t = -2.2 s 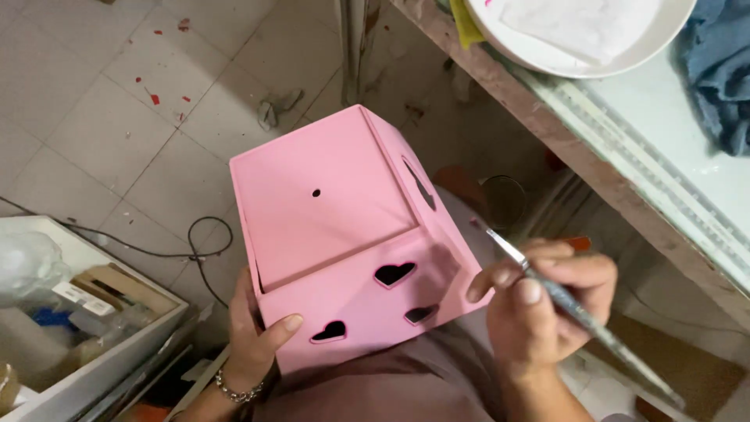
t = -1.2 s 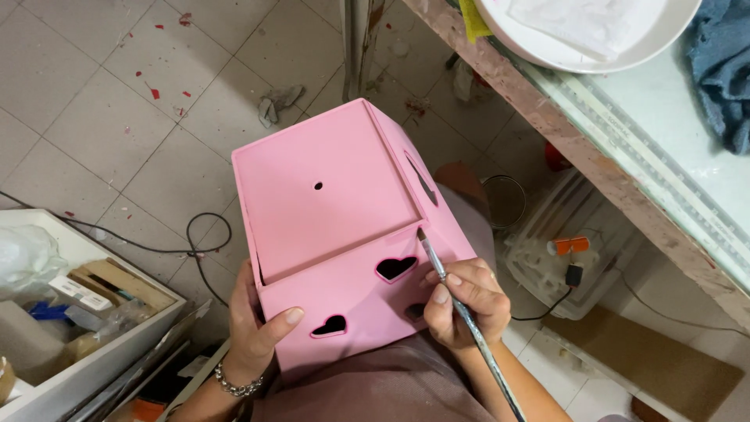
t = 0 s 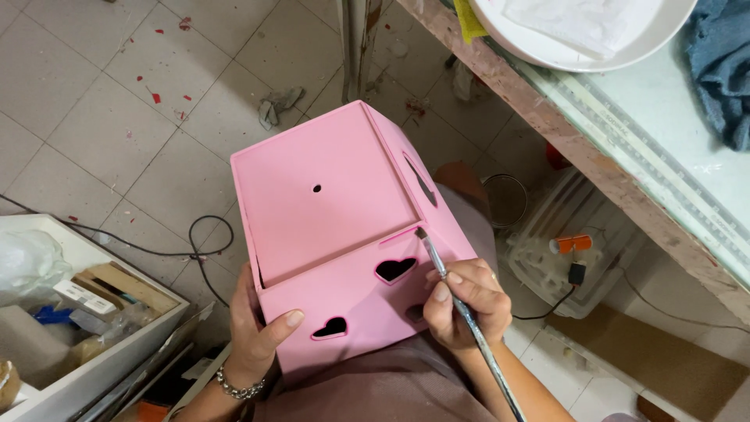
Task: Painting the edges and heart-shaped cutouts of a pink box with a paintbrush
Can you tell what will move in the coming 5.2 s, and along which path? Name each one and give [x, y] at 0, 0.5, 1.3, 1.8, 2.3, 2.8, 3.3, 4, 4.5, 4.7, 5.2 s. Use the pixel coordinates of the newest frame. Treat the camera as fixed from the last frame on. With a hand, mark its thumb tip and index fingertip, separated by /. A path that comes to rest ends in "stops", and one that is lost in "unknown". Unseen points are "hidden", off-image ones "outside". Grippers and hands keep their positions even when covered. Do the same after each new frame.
pink box with heart cutouts: [352, 238] [357, 232] [362, 227] [362, 227] [362, 227] [362, 228] [362, 228] [361, 227] [343, 221] [337, 225] [360, 243]
long paint-stained blue-silver paintbrush: [473, 328] [483, 330] [475, 311] [457, 327] [469, 321] [466, 322] [437, 335] [501, 304] [541, 301] [499, 302] [584, 356]
left hand: [297, 312]/[278, 259] [313, 304]/[286, 253] [323, 298]/[293, 248] [324, 298]/[296, 244] [324, 298]/[296, 247] [323, 299]/[295, 247] [324, 300]/[294, 245] [322, 300]/[295, 250] [322, 279]/[289, 243] [315, 280]/[286, 247] [281, 301]/[283, 231]
right hand: [441, 285]/[457, 283] [457, 291]/[473, 288] [443, 271]/[456, 267] [418, 286]/[425, 277] [430, 276]/[442, 273] [426, 278]/[436, 272] [398, 295]/[412, 288] [468, 255]/[480, 256] [498, 257]/[505, 251] [457, 268]/[462, 256] [525, 306]/[544, 283]

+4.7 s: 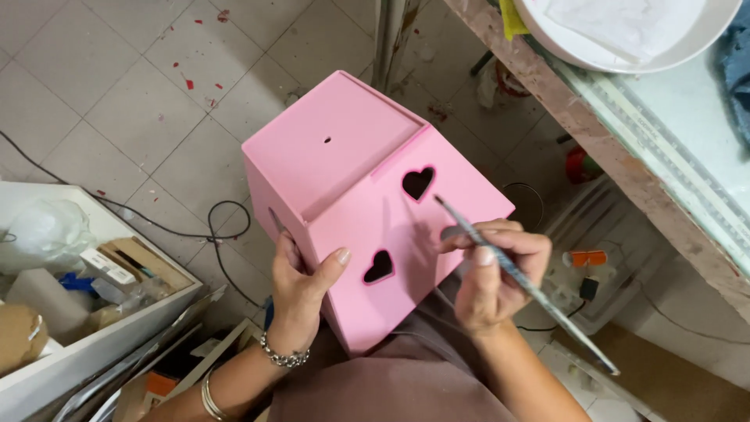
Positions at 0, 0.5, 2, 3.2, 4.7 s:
pink box with heart cutouts: [368, 207] [398, 217] [410, 240] [411, 244] [373, 218]
long paint-stained blue-silver paintbrush: [526, 284] [613, 328] [555, 326] [531, 333] outside
left hand: [344, 256]/[317, 225] [325, 260]/[323, 203] [387, 318]/[361, 266] [391, 316]/[365, 265] [345, 289]/[328, 239]
right hand: [488, 249]/[492, 240] [558, 278]/[576, 260] [504, 276]/[514, 273] [486, 287]/[496, 285] outside

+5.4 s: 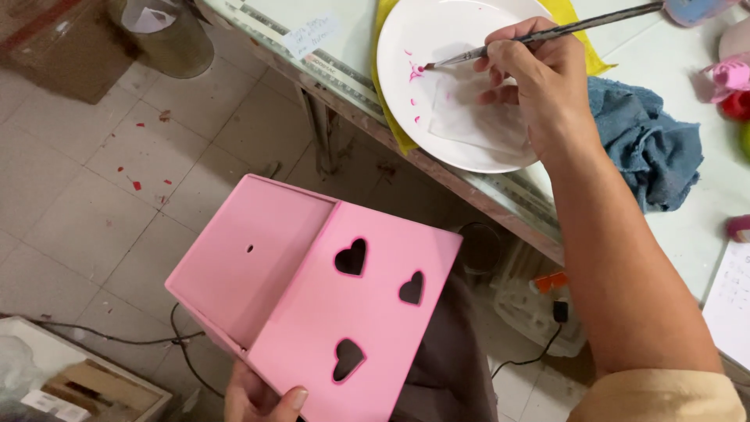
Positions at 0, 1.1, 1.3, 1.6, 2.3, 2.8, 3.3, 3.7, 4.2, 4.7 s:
pink box with heart cutouts: [316, 293] [378, 364] [382, 371] [373, 364] [371, 357] [368, 359] stops
long paint-stained blue-silver paintbrush: [544, 36] outside outside outside outside outside outside outside outside outside
left hand: [298, 395]/[262, 333] outside/[312, 391] outside/[320, 396] outside/[320, 395] outside/[321, 397] outside/[321, 404] outside/[319, 407] outside/[320, 397] outside/[320, 407] outside/[320, 408]
right hand: [498, 47]/[490, 56] outside outside outside outside outside outside outside outside outside

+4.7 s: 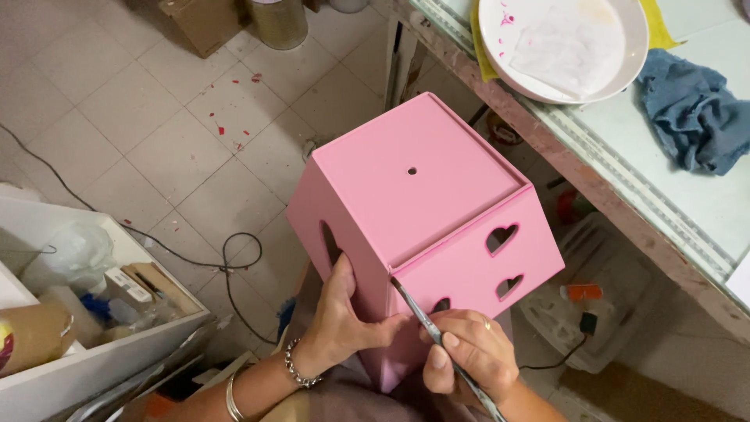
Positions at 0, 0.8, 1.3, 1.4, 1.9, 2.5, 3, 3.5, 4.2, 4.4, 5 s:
long paint-stained blue-silver paintbrush: [457, 367] [471, 362] [485, 358] [500, 352] [527, 345] [542, 346] [594, 329] [609, 324] [626, 308] [611, 318] [584, 332]
right hand: [442, 352]/[450, 339] [452, 344]/[462, 336] [462, 339]/[473, 331] [476, 330]/[489, 325] [508, 320]/[522, 317] [516, 311]/[525, 306] [562, 280]/[573, 289] [571, 277]/[580, 282] [596, 265]/[600, 266] [574, 272]/[579, 275] [549, 286]/[559, 291]

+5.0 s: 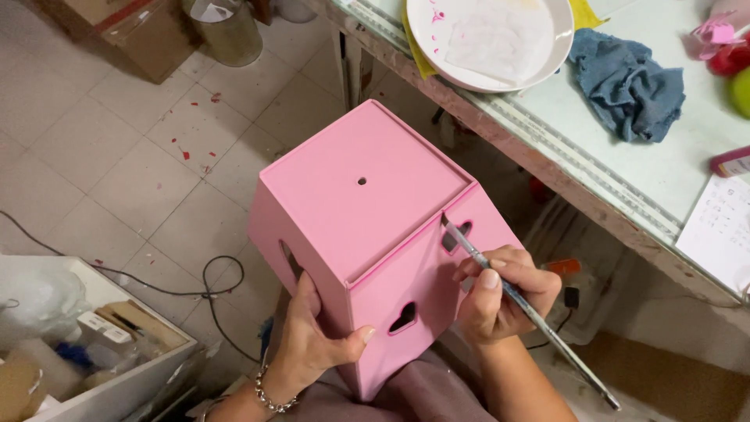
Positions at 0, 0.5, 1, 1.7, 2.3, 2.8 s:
long paint-stained blue-silver paintbrush: [530, 311] [512, 319] [481, 331] [431, 355] [430, 357] [437, 354]
left hand: [367, 330]/[337, 268] [370, 330]/[337, 274] [368, 327]/[337, 268] [369, 322]/[335, 279] stops
right hand: [493, 271]/[504, 274] [481, 284]/[491, 281] [452, 308]/[464, 300] [409, 338]/[417, 329] stops

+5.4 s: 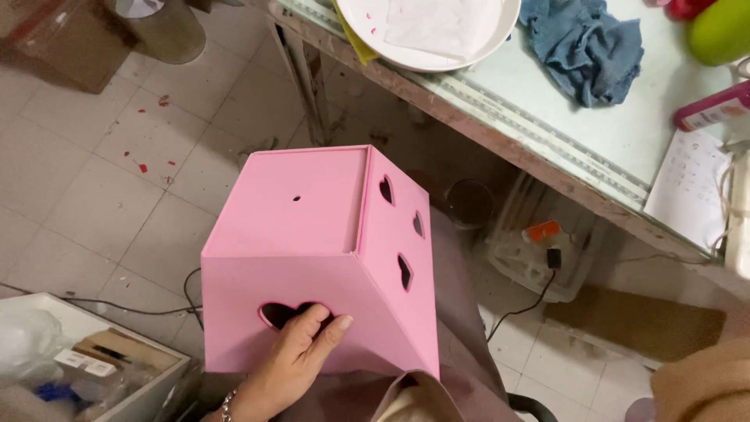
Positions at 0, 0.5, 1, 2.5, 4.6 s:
left hand: [346, 323]/[322, 342] [342, 322]/[323, 340] [344, 326]/[330, 338] [353, 326]/[335, 333] [359, 337]/[349, 335]

